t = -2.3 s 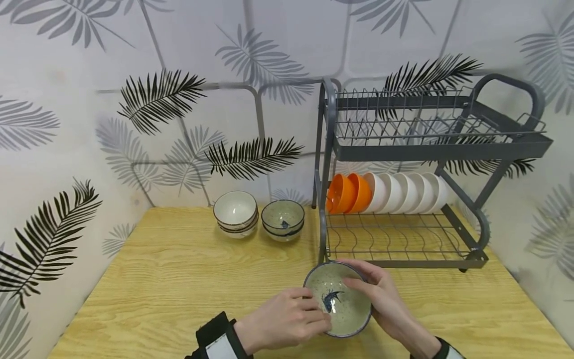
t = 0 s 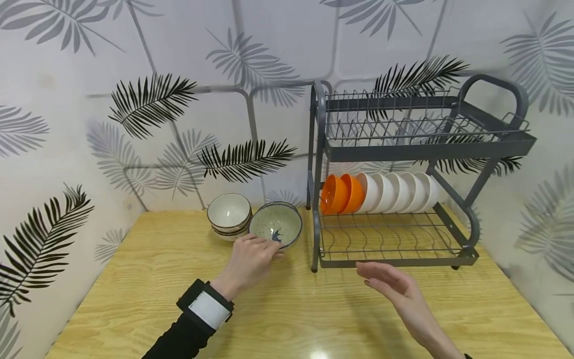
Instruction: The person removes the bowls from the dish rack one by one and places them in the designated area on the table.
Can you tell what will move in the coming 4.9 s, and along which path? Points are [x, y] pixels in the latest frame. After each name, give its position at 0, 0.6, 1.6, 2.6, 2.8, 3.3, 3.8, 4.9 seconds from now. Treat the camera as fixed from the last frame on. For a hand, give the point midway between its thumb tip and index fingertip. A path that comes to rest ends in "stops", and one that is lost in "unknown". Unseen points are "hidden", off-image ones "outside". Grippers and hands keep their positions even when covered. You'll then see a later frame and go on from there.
gray-green ceramic bowl with blue fish motif: [276, 226] [273, 210] stops
left hand: [284, 245] [281, 227] [285, 226] [287, 243] stops
right hand: [360, 263] [365, 265] [368, 270] [368, 245] [362, 234] [337, 210] [325, 199] [332, 198]

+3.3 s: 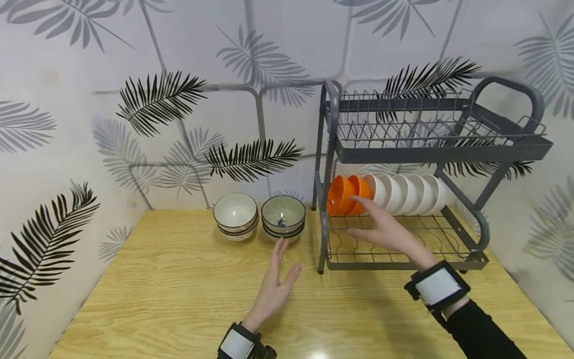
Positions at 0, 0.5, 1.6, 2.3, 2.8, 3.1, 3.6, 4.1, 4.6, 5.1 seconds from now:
orange plastic bowl: [341, 195] [335, 198] [339, 190] [343, 185] [350, 189] [362, 196] [346, 236] [321, 259] [312, 261] [297, 257]
left hand: [293, 244] [289, 243] [290, 243] [290, 243] [289, 243] [290, 243] [303, 246] [322, 279] [317, 285] [304, 280]
right hand: [345, 211] [332, 200] [339, 200] [334, 203] [340, 205] [352, 214] [345, 255] [328, 279] [321, 280] [324, 255]

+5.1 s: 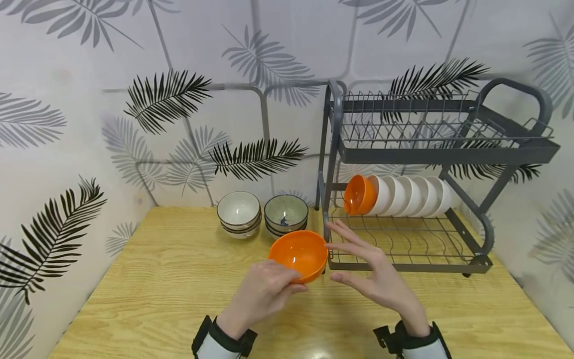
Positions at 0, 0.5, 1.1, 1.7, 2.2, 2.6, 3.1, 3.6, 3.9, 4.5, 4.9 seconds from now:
orange plastic bowl: [299, 256] [271, 250] [223, 261] [219, 260] stops
left hand: [305, 279] [280, 270] [240, 271] [245, 263] [254, 247] [257, 243] [259, 243] [261, 243] stops
right hand: [326, 255] [337, 244] [344, 242] [345, 242] [350, 222] [348, 209] [351, 189] [349, 180] [347, 182] [343, 189] [342, 196]

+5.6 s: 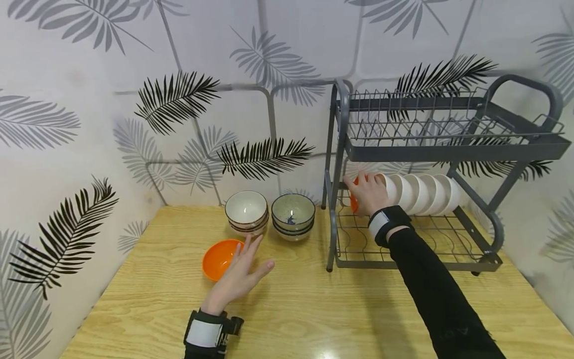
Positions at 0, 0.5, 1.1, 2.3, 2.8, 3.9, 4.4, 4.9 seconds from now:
orange plastic bowl: [360, 193] [361, 183] [358, 180] [364, 179] [368, 185] [357, 223] [344, 250] [332, 264]
right hand: [347, 194] [350, 185] [350, 177] [355, 181] [363, 180] [354, 212] [340, 238] [327, 250]

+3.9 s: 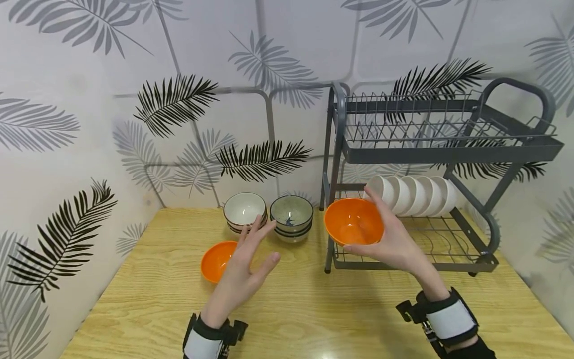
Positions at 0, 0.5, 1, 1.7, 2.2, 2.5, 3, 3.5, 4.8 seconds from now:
orange plastic bowl: [354, 223] [341, 251] [329, 265] [330, 267] [327, 269] [325, 270] [315, 266] [270, 249] [226, 259]
left hand: [280, 236] [303, 255] [321, 281] [326, 291] [323, 292] [321, 292] [312, 287] [279, 268] [247, 267]
right hand: [351, 214] [338, 239] [325, 251] [327, 254] [326, 257] [324, 257] [323, 257] [328, 252] unknown

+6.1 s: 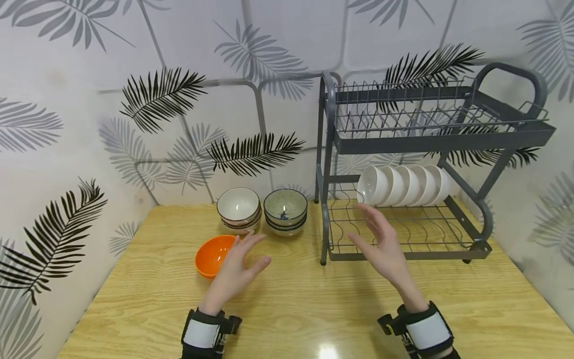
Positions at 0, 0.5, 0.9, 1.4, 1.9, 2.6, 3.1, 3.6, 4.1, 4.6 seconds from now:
right hand: [349, 216] [370, 196] [373, 181] [368, 167] [365, 166] [361, 172] [354, 168] [359, 166] [360, 152] [363, 160]

